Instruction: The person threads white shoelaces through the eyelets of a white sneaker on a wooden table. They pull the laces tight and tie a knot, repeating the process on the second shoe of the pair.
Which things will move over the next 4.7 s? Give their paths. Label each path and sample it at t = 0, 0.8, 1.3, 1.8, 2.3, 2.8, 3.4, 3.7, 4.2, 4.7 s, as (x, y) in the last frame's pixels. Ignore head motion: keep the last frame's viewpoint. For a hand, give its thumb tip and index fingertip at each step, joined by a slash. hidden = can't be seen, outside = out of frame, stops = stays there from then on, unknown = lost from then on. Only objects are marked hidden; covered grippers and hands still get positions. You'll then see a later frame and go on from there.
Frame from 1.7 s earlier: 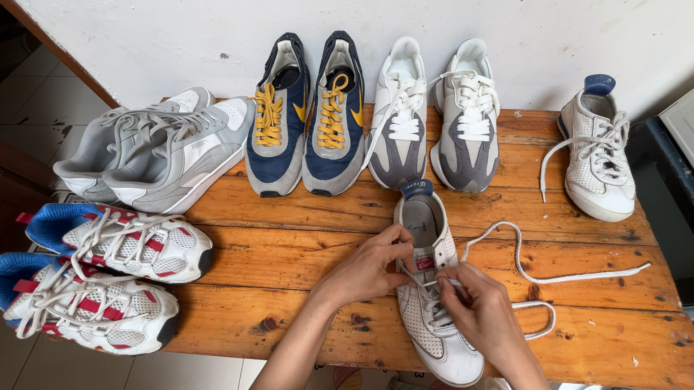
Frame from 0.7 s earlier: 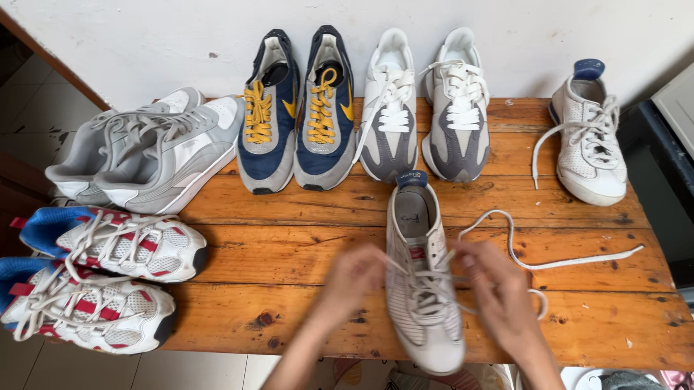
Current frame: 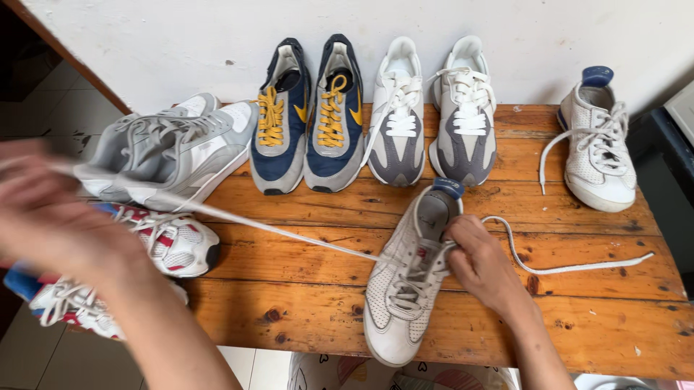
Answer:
white perforated sneaker with blue heel tab: (412, 275) (427, 280) (423, 279) (437, 283) (440, 280) stops
white shoelace: (408, 282) (424, 287) (424, 287) (441, 296) (441, 296) (443, 293) (446, 297) stops
left hand: (41, 180)/(77, 167) (357, 254)/(349, 256) (409, 258)/(406, 266) (441, 255)/(405, 246) (444, 250)/(410, 233) (421, 261)/(427, 251) (438, 294)/(444, 285) (440, 290)/(440, 281) (432, 289)/(433, 270) (448, 278)/(445, 264)
right hand: (457, 250)/(451, 245) (464, 244)/(458, 240) (453, 264)/(459, 252) (445, 262)/(461, 223) (460, 263)/(470, 227) (458, 270)/(456, 247) (468, 275)/(468, 262) (471, 273)/(468, 262) (473, 274)/(464, 260) (468, 282)/(469, 267)

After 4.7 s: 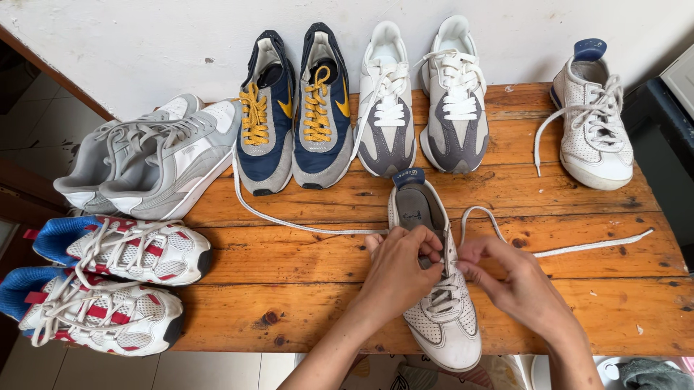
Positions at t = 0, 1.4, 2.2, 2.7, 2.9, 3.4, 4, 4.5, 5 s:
white shoelace: (444, 286) (447, 289) (440, 293) (441, 295) (440, 294) (440, 289) (428, 289) stops
left hand: (440, 269)/(437, 254) (442, 272)/(436, 263) (444, 274)/(437, 260) (444, 275)/(435, 268) (442, 273)/(433, 273) (433, 269)/(426, 255) (411, 280)/(402, 275) (413, 275)/(406, 269) (414, 272)/(409, 269)
right hand: (461, 271)/(461, 256) (466, 261)/(471, 276) (460, 284)/(457, 273) (459, 275)/(463, 291) (460, 274)/(462, 285) (484, 277)/(477, 266) (444, 285)/(444, 275) (439, 279)/(438, 278) (436, 278)/(434, 271)

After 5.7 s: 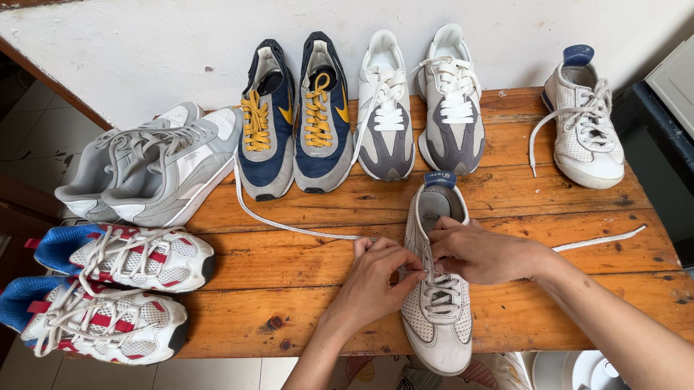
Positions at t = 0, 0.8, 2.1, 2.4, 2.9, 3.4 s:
left hand: (422, 279)/(418, 271) (419, 264)/(414, 276) (406, 288)/(399, 286) (390, 294)/(384, 305) (354, 323)/(366, 307) (344, 280)/(351, 277)
right hand: (442, 273)/(443, 275) (432, 268)/(444, 271) (477, 253)/(470, 245) (449, 276)/(447, 258) (407, 313)/(411, 270) (510, 345)/(487, 306)

